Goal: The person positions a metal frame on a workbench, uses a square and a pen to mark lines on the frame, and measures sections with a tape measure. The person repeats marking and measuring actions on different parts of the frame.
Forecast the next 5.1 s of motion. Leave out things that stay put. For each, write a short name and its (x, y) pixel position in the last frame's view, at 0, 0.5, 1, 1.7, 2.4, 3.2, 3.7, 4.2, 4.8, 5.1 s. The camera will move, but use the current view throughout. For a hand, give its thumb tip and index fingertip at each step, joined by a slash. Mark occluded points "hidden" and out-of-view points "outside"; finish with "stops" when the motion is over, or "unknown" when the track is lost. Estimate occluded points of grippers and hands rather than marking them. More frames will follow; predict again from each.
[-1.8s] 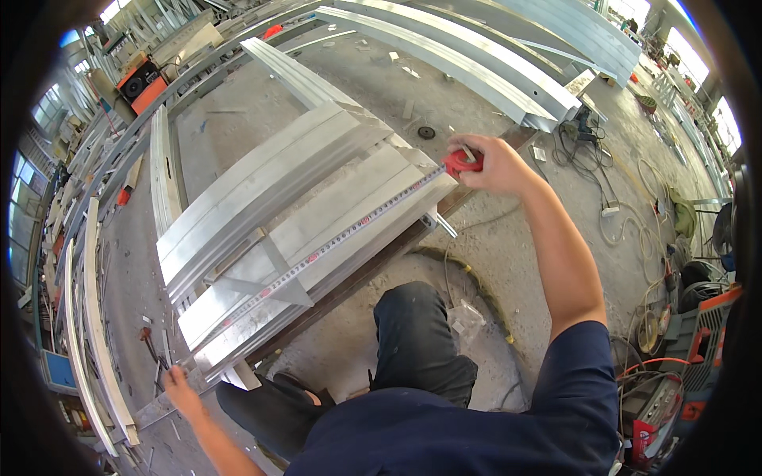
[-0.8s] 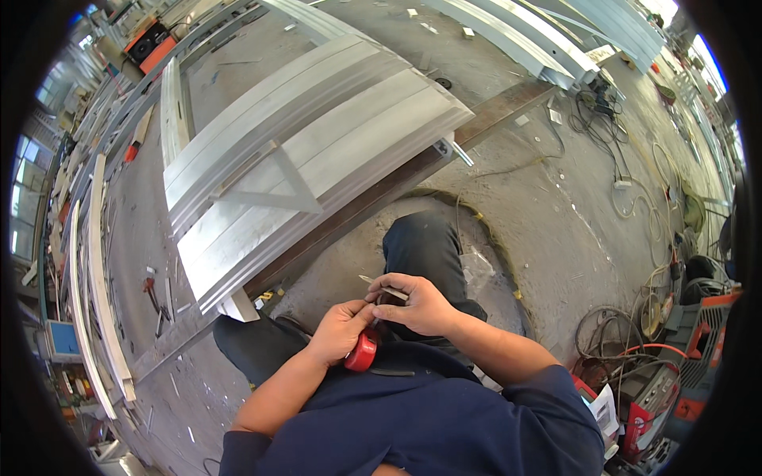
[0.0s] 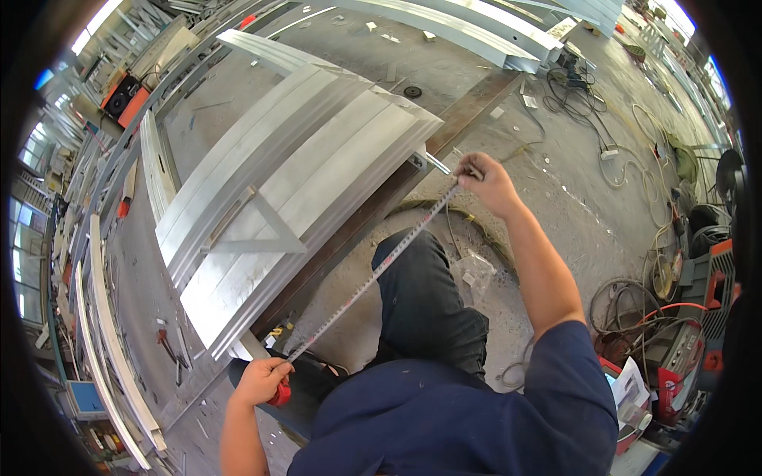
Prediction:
red tape measure: (280, 394) (317, 332) (311, 329) (242, 374) (242, 383) (239, 369) (240, 367) (244, 357) stops
slim marking pen: (474, 171) (456, 125) (455, 121) (446, 161) (430, 217) (424, 214) (423, 212) stops
left hand: (293, 363)/(293, 372) (320, 296)/(315, 305) (309, 295)/(304, 302) (238, 358)/(235, 366) (231, 361)/(231, 368) (233, 359)/(230, 366) (234, 358)/(231, 366) (235, 352)/(232, 361) stops
right hand: (457, 183)/(455, 166) (447, 126)/(451, 117) (445, 125)/(446, 114) (482, 134)/(476, 135) (425, 209)/(420, 210) (419, 209)/(416, 209) (417, 207)/(415, 208) stops

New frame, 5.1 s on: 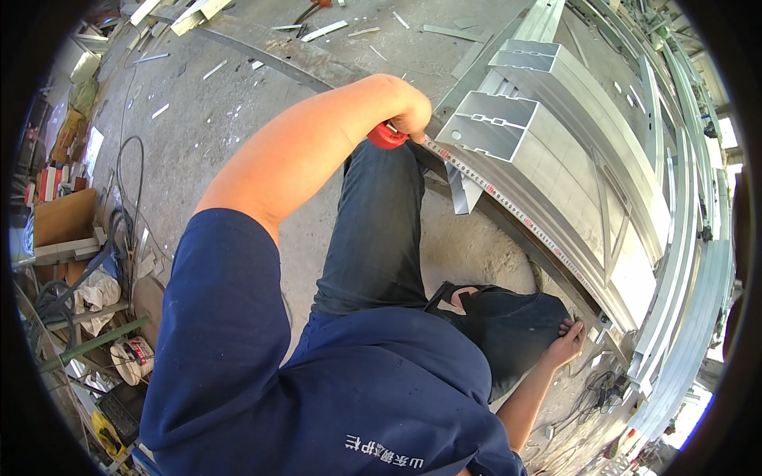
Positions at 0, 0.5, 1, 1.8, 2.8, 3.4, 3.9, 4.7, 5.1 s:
red tape measure: (387, 136) (379, 138) (412, 217) (479, 291) (602, 309) stops
slim marking pen: (575, 325) (568, 327) (561, 329) (549, 320) (577, 317) (640, 278) (632, 271) stops
metal triangle square: (611, 208) (611, 208) (611, 208) (611, 208) (611, 208) (583, 215) (580, 217) (585, 222) (587, 223)
left hand: (420, 142)/(401, 131) (412, 143)/(386, 133) (406, 202)/(396, 204) (494, 255)/(480, 260) (599, 227)/(605, 214) (604, 198)/(604, 183) (601, 193)/(600, 180) (602, 196)/(604, 185) (601, 211)/(606, 183)
right hand: (580, 322)/(574, 316) (575, 322)/(568, 317) (568, 319)/(563, 312) (540, 318)/(540, 313) (574, 315)/(582, 314) (643, 275)/(637, 264) (633, 265)/(628, 257) stops

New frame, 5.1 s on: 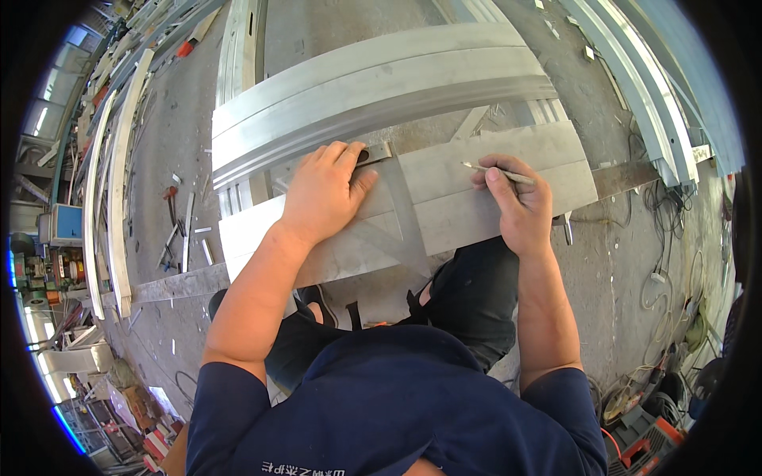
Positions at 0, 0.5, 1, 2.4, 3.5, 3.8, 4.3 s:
slim marking pen: (499, 173) (495, 175) (443, 163) (431, 184) (508, 159) stops
metal triangle square: (381, 205) (380, 199) (385, 199) (391, 197) (402, 194) (396, 198) (396, 197)
left hand: (377, 180)/(359, 143) (407, 222)/(369, 139) (410, 220)/(376, 136) (413, 219)/(378, 136) (391, 156)/(381, 138) (384, 155)/(373, 138) (385, 157)/(374, 138)
right hand: (487, 170)/(479, 162) (478, 172)/(470, 166) (431, 165)/(425, 158) (425, 191)/(422, 178) (495, 162)/(496, 144) stops

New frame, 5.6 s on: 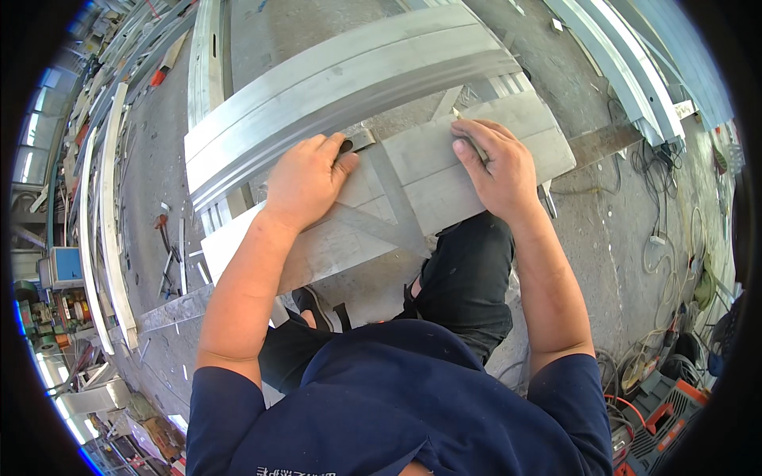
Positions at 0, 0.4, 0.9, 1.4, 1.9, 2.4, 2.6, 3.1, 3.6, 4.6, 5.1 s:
slim marking pen: (470, 138) (471, 146) (419, 149) (488, 273) (490, 136) (490, 135) (489, 135) (489, 138) (488, 140) (447, 156) (528, 134)
metal triangle square: (371, 193) (372, 188) (376, 187) (375, 189) (368, 191) (388, 179) (389, 178) (388, 181) (393, 181) (399, 181) (393, 176)
left hand: (361, 165)/(338, 136) (398, 208)/(344, 131) (403, 207)/(349, 131) (403, 206)/(348, 132) (366, 171)/(340, 132) (367, 146)/(359, 128) (368, 145)/(360, 128) (367, 147)/(358, 130) (410, 176)/(364, 122) (428, 190)/(374, 119) (422, 187)/(373, 120)
right hand: (457, 144)/(458, 125) (453, 145)/(452, 132) (410, 152)/(406, 141) (480, 269)/(470, 258) (478, 133)/(472, 124) (478, 135)/(471, 125) (476, 135)/(470, 126) (476, 136)/(470, 127) (477, 138)/(470, 128) (442, 170)/(437, 154) (517, 144)/(513, 126)

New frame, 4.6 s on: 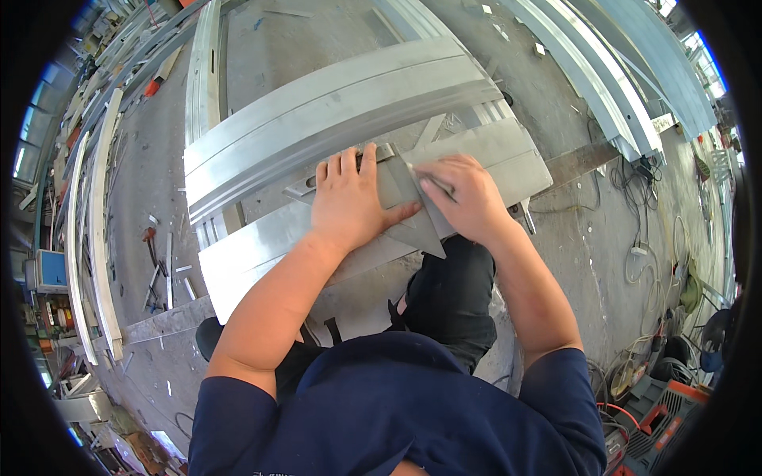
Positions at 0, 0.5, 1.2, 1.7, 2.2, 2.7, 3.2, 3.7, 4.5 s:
slim marking pen: (432, 180) (506, 158) (490, 158) (489, 157) (491, 158) (492, 162) (488, 157) (464, 154) (506, 261)
metal triangle square: (388, 202) (383, 198) (391, 197) (392, 195) (392, 196) (394, 197) (396, 198) (403, 192) (401, 195)
left hand: (415, 210)/(366, 145) (409, 208)/(365, 146) (382, 160)/(370, 145) (383, 160)/(373, 144) (385, 160)/(374, 144) (383, 158)/(373, 144) (410, 190)/(376, 138) (432, 211)/(383, 138) (433, 212)/(382, 139)
right hand: (428, 192)/(423, 178) (496, 167)/(493, 151) (481, 160)/(481, 143) (482, 159)/(481, 142) (482, 159)/(482, 141) (480, 158)/(480, 142) (479, 159)/(479, 141) (456, 158)/(452, 148) (492, 267)/(488, 260)

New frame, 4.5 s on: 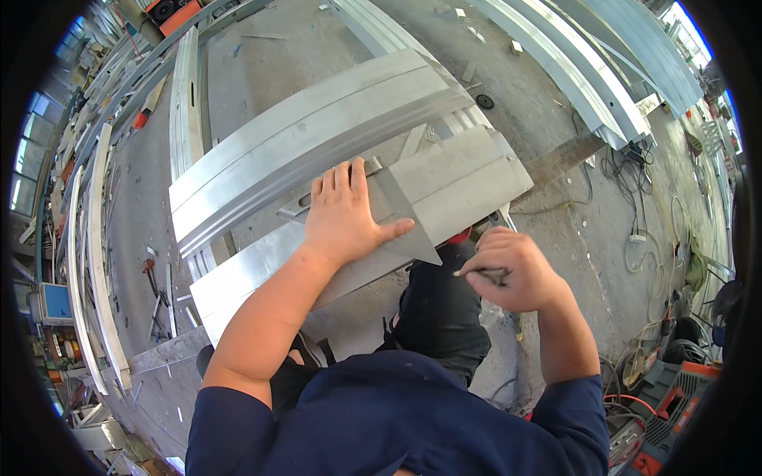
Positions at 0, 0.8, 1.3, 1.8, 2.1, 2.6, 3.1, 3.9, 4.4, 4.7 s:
slim marking pen: (483, 273) (474, 167) (475, 164) (476, 167) (441, 156) (483, 237) (486, 158) stops
metal triangle square: (376, 214) (374, 211) (384, 202) (392, 205) (396, 201) (392, 206) (385, 204) (408, 193) stops
left hand: (409, 228)/(353, 160) (356, 178)/(351, 163) (368, 172)/(365, 159) (418, 212)/(364, 152) (420, 212)/(367, 152) (422, 212)/(365, 153) (403, 196)/(364, 151) (391, 160)/(381, 151) (402, 170)/(378, 144) (430, 203)/(381, 141)
right hand: (470, 280)/(465, 273) (467, 168)/(464, 154) (468, 167)/(465, 153) (467, 167)/(465, 150) (434, 162)/(430, 150) (472, 240)/(463, 226) (480, 158)/(477, 139) stops

